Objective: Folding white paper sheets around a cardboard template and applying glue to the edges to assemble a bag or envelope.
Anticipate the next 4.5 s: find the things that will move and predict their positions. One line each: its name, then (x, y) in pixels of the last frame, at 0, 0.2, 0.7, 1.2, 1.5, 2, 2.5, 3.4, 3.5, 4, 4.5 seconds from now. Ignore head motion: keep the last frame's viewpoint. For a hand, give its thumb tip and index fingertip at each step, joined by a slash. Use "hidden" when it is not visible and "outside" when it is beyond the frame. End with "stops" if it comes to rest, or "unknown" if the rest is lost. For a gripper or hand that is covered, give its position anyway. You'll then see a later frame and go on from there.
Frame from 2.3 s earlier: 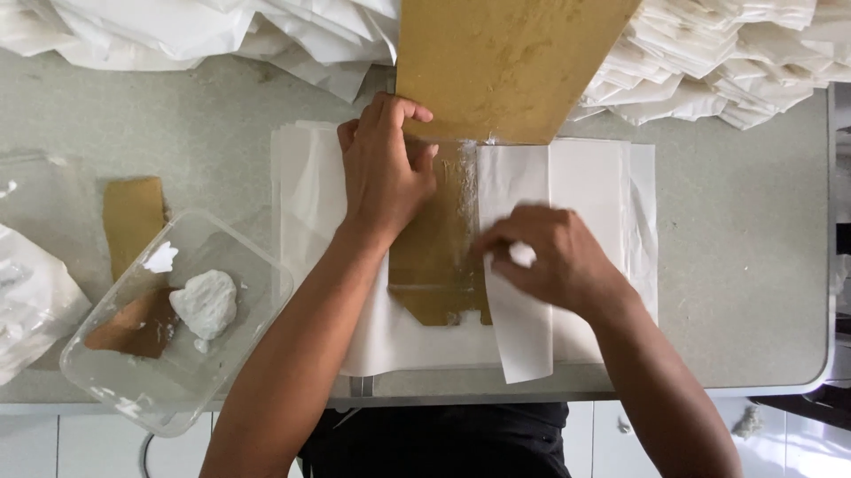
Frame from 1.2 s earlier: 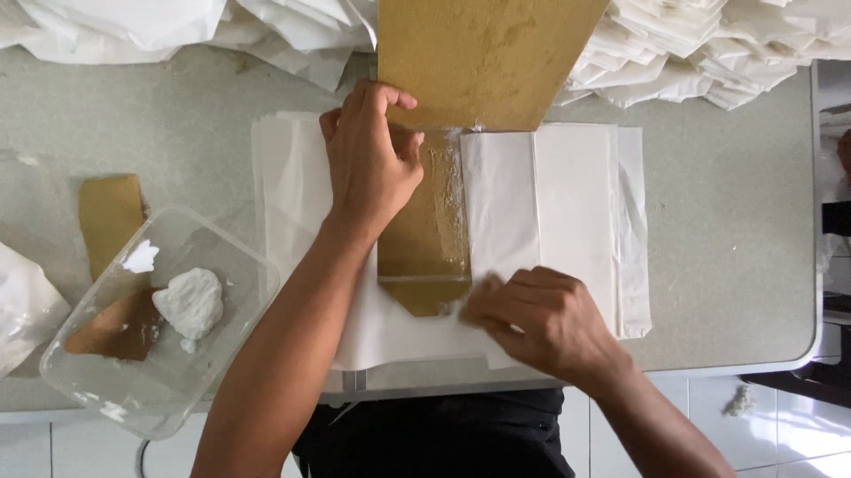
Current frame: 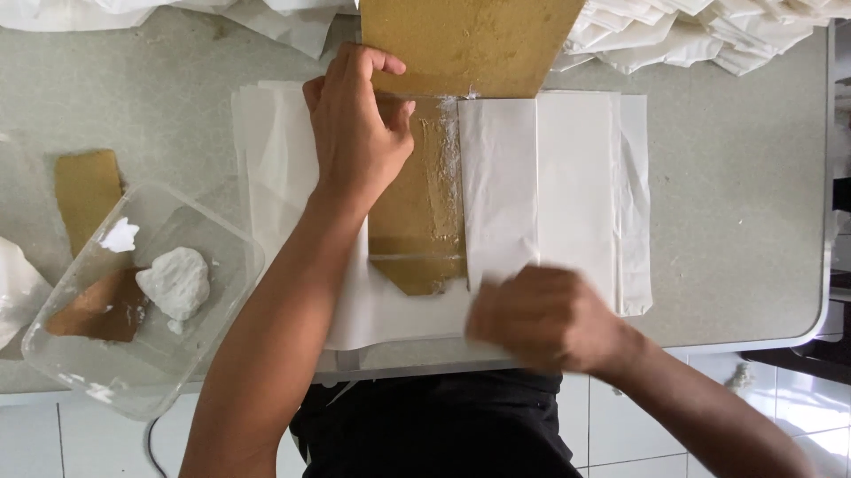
small brown cardboard glue spreader: (475, 328) (468, 323) (469, 371) (462, 325) (455, 317) (460, 249) (471, 359) (454, 343) (426, 316) (197, 303) (222, 282)
white paper sheet: (441, 312) (440, 313) (442, 311) (436, 313) (432, 311) (436, 312) (472, 229) stops
left hand: (403, 112)/(393, 75) (401, 111)/(393, 75) (399, 111)/(393, 74) (399, 110)/(391, 76) (402, 111)/(391, 73) (400, 111)/(391, 75) (402, 111)/(391, 75) (401, 111)/(392, 68) (401, 110)/(396, 67) (397, 94)/(385, 73) (400, 91)/(396, 71)
right hand: (485, 306)/(471, 327) (471, 299)/(471, 323) (478, 343)/(482, 368) (484, 313)/(456, 319) (473, 338)/(446, 318) (492, 243)/(453, 241) (479, 326)/(477, 358) (452, 354)/(424, 346) (428, 341)/(410, 332) (207, 285)/(169, 313) (512, 90)/(526, 140)

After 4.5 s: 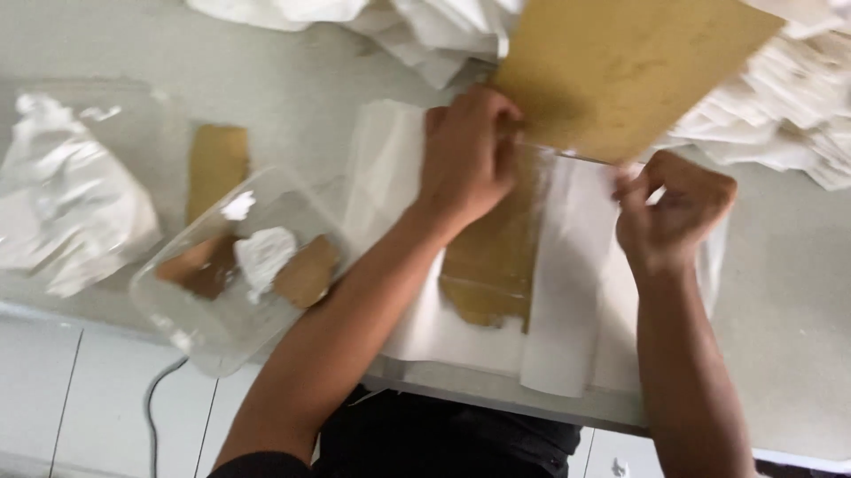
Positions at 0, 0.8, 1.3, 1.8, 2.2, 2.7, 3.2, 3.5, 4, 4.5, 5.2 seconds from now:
white paper sheet: (552, 285) (552, 285) (563, 282) (564, 287) (564, 286) (608, 301) (533, 284) (539, 277) (587, 286) (611, 295) (585, 290)
left hand: (511, 136)/(512, 118) (466, 139)/(453, 108) (441, 151)/(421, 116) (397, 130)/(422, 137) (428, 159)/(404, 124) (480, 123)/(472, 108) (558, 172)/(577, 132) (561, 173)/(582, 129) (466, 149)/(454, 100) (600, 172)/(515, 115) (478, 152)/(446, 196)
right hand: (625, 161)/(623, 207) (603, 165)/(627, 151) (604, 161)/(627, 144) (600, 167)/(626, 152) (601, 168)/(624, 152) (603, 169)/(625, 155) (605, 169)/(628, 150) (607, 170)/(631, 153) (602, 167)/(626, 151) stops

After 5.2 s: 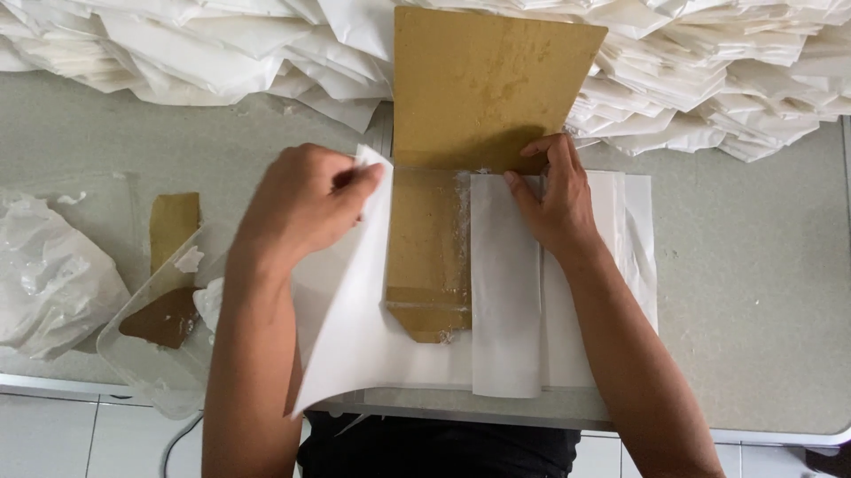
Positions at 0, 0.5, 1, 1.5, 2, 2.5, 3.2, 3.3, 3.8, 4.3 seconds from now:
left hand: (379, 179)/(359, 222) (409, 184)/(385, 223) (426, 186)/(393, 223) (369, 179)/(336, 224) (439, 183)/(399, 216) (470, 190)/(445, 219) (468, 182)/(447, 216) (469, 180)/(444, 216) (472, 183)/(450, 218) (460, 166)/(444, 206)
right hand: (516, 175)/(529, 152) (516, 176)/(527, 154) (518, 173)/(528, 157) (520, 173)/(529, 155) (520, 173)/(527, 157) (514, 174)/(525, 161) (498, 174)/(532, 161) (509, 175)/(541, 156) (494, 257)/(501, 198) (491, 271)/(498, 202)

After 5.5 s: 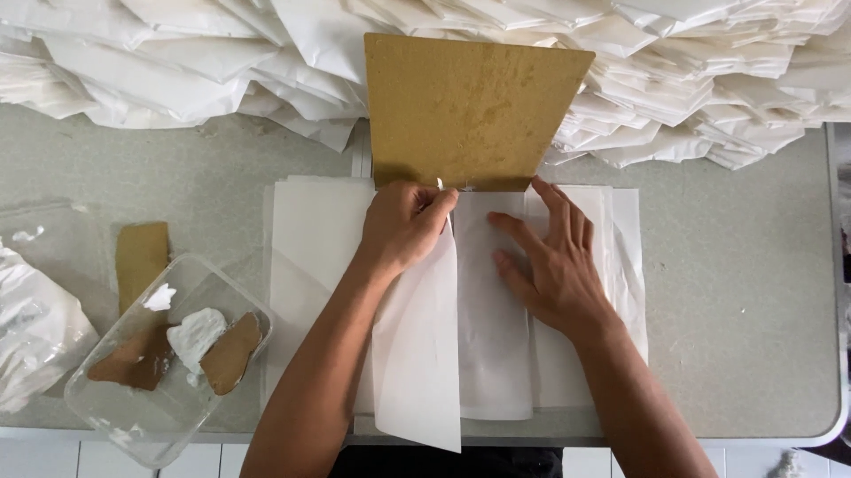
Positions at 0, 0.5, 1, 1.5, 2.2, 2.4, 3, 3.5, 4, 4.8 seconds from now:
left hand: (455, 197)/(438, 232) (451, 192)/(432, 239) (425, 192)/(416, 240) (427, 190)/(419, 237) (463, 204)/(438, 239) (465, 203)/(439, 238) (464, 198)/(439, 237) (464, 203)/(441, 240) stops
right hand: (499, 254)/(490, 224) (509, 249)/(490, 223) (547, 226)/(531, 218) (524, 236)/(531, 247) (506, 247)/(492, 216) (505, 246)/(490, 213) (499, 250)/(485, 215) (497, 252)/(484, 213) (507, 244)/(498, 210) (509, 246)/(499, 214)

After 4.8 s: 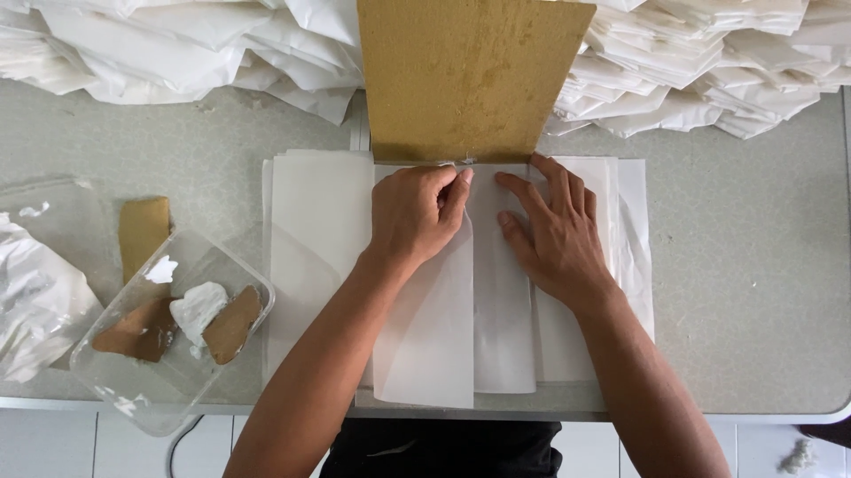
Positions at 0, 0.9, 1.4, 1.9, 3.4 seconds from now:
left hand: (466, 174)/(447, 211) (441, 266)/(455, 242) (449, 229)/(466, 186) (453, 357)/(470, 316) (470, 395)/(473, 271)

